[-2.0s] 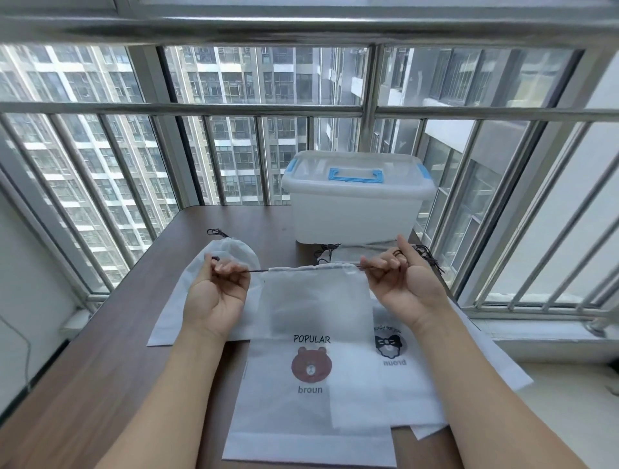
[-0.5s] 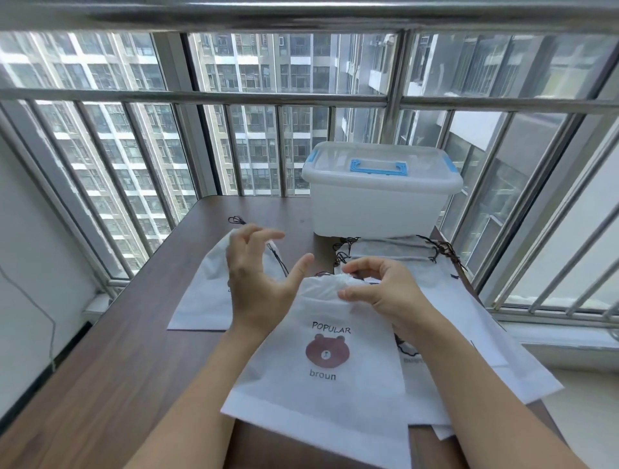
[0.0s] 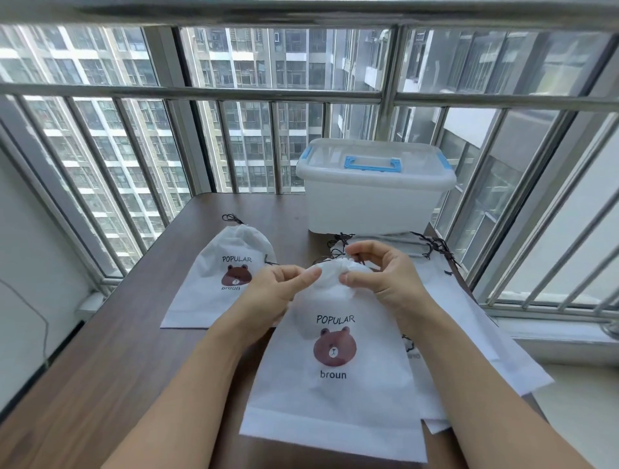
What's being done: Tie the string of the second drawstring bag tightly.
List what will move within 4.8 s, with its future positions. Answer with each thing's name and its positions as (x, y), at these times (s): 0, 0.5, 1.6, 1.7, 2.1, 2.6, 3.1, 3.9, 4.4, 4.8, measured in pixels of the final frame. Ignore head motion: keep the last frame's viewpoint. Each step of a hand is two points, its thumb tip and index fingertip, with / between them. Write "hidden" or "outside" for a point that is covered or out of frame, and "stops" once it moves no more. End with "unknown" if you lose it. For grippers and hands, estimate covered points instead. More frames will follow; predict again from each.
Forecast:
white drawstring bag with brown bear print: (335, 345) (315, 362) (318, 434) (317, 431) (316, 417) (311, 408) (317, 416) (316, 354) (333, 381) (333, 373)
left hand: (322, 263)/(322, 286) (282, 242)/(304, 259) (329, 262)/(349, 295) (322, 260)/(348, 285) (300, 255)/(329, 255) (279, 241)/(307, 238) (308, 249)/(342, 258) (249, 242)/(256, 265) (289, 249)/(250, 247) (344, 288)/(341, 289)
right hand: (341, 282)/(346, 254) (351, 264)/(347, 266) (336, 260)/(323, 259) (342, 264)/(330, 263) (327, 292)/(316, 281) (320, 279)/(333, 297) (350, 238)/(309, 271) (362, 236)/(356, 251) (321, 317)/(365, 309) (324, 314)/(333, 300)

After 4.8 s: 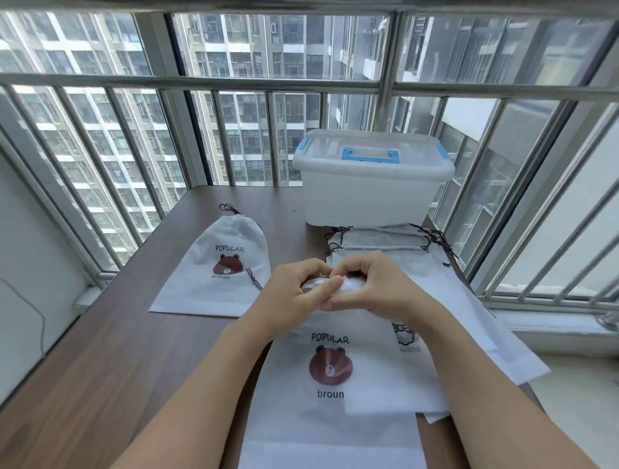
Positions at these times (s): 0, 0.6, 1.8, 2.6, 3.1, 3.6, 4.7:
white drawstring bag with brown bear print: (331, 365) (335, 367) (329, 373) (328, 372) (327, 383) (326, 383) (330, 381)
left hand: (342, 279)/(338, 281) (325, 268)/(301, 290) (328, 260)/(339, 272) (326, 258)/(338, 269) (329, 269)/(337, 284) (333, 268)/(347, 276) (334, 272)/(343, 272)
right hand: (321, 306)/(330, 292) (345, 271)/(354, 284) (342, 262)/(335, 279) (347, 264)/(336, 277) (335, 271)/(330, 263) (340, 258)/(336, 263) (343, 258)/(346, 270)

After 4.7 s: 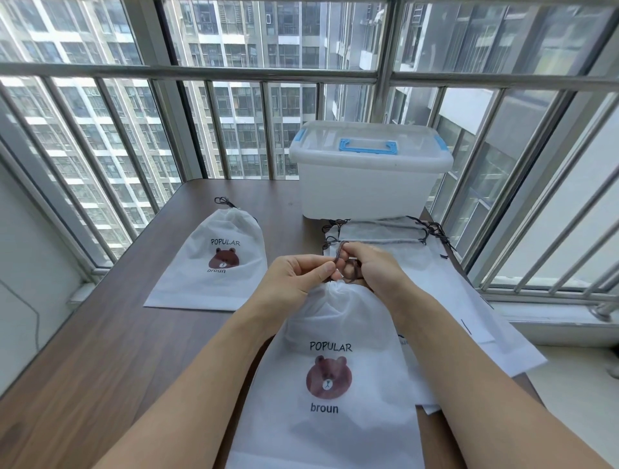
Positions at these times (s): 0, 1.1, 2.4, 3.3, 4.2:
white drawstring bag with brown bear print: (329, 374) (332, 374) (334, 369) (331, 357) (329, 362)
left hand: (332, 265)/(341, 265) (342, 274)/(342, 265) (305, 245)/(331, 266) (320, 258)/(319, 251) (327, 267)/(328, 256)
right hand: (341, 250)/(344, 263) (339, 236)/(338, 234) (325, 264)/(332, 274) (332, 262)/(336, 269) (326, 273)/(334, 265)

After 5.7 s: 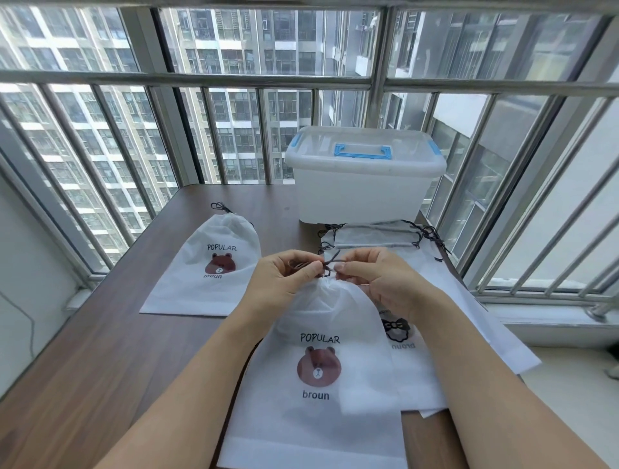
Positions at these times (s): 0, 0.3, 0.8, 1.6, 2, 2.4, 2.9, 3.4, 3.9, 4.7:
white drawstring bag with brown bear print: (319, 365) (318, 366) (316, 364) (314, 368) (311, 364) (313, 371) (317, 371) (315, 372) (321, 370) (338, 365)
right hand: (334, 269)/(337, 272) (335, 269)/(331, 255) (328, 261)/(327, 276) (319, 277)/(320, 275) (325, 277)/(323, 281) (330, 276)/(327, 281) (331, 277)/(331, 267) (329, 277)/(328, 262) (336, 277)/(328, 269) (340, 257)/(328, 252)

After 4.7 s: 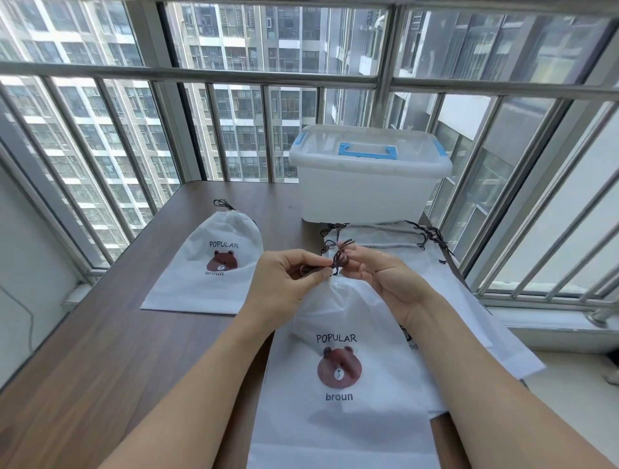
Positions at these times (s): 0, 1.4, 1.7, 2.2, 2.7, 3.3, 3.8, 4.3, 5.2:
white drawstring bag with brown bear print: (339, 366) (332, 362) (326, 371) (312, 362) (327, 360) (318, 361) (318, 354) (314, 359) (320, 362)
left hand: (329, 272)/(333, 261) (321, 264)/(324, 264) (317, 267)/(322, 271) (324, 272)/(325, 272) (317, 264)/(334, 269) (317, 264)/(317, 268) (285, 244)/(287, 268) (322, 266)/(328, 249) (327, 267)/(328, 250)
right hand: (344, 257)/(331, 251) (331, 257)/(325, 261) (318, 267)/(322, 273) (324, 264)/(326, 270) (319, 259)/(319, 265) (328, 260)/(327, 267) (331, 254)/(331, 267) (324, 260)/(316, 265) (327, 259)/(327, 266)

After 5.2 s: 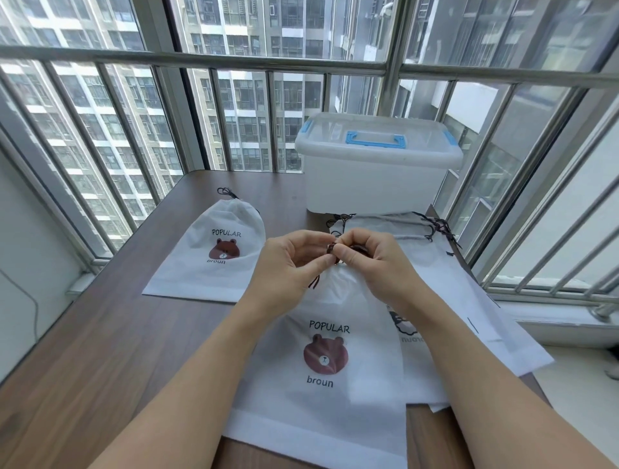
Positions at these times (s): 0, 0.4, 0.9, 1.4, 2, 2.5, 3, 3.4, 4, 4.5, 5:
white drawstring bag with brown bear print: (326, 352) (336, 342) (324, 346) (332, 348) (326, 344) (323, 345) (322, 355) (324, 360) (328, 353) (326, 338) (309, 318)
left hand: (334, 257)/(335, 240) (324, 247)/(330, 229) (333, 252)/(331, 240) (322, 242)/(329, 241) (330, 249)/(327, 234) (317, 241)/(321, 240) (331, 250)/(331, 248) (338, 263)/(337, 255) (317, 241)/(319, 245) (295, 235)/(296, 252) (319, 256)/(306, 230)
right hand: (334, 249)/(334, 256) (334, 244)/(334, 253) (334, 246)/(331, 258) (334, 239)/(328, 253) (332, 241)/(328, 256) (336, 241)/(332, 256) (328, 250)/(332, 260) (329, 248)/(332, 262) (332, 246)/(333, 259) (355, 226)/(351, 245) (341, 237)/(335, 244)

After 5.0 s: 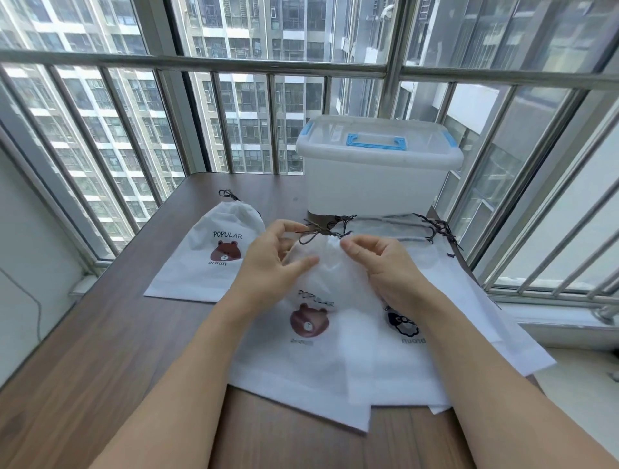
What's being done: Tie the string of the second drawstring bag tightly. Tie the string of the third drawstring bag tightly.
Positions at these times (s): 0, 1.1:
white drawstring bag with brown bear print: (309, 320) (204, 289)
white drawstring bag with black bow cartoon print: (402, 321) (310, 331)
left hand: (320, 258)/(307, 232) (294, 260)/(306, 248)
right hand: (341, 239)/(335, 246) (359, 251)/(368, 261)

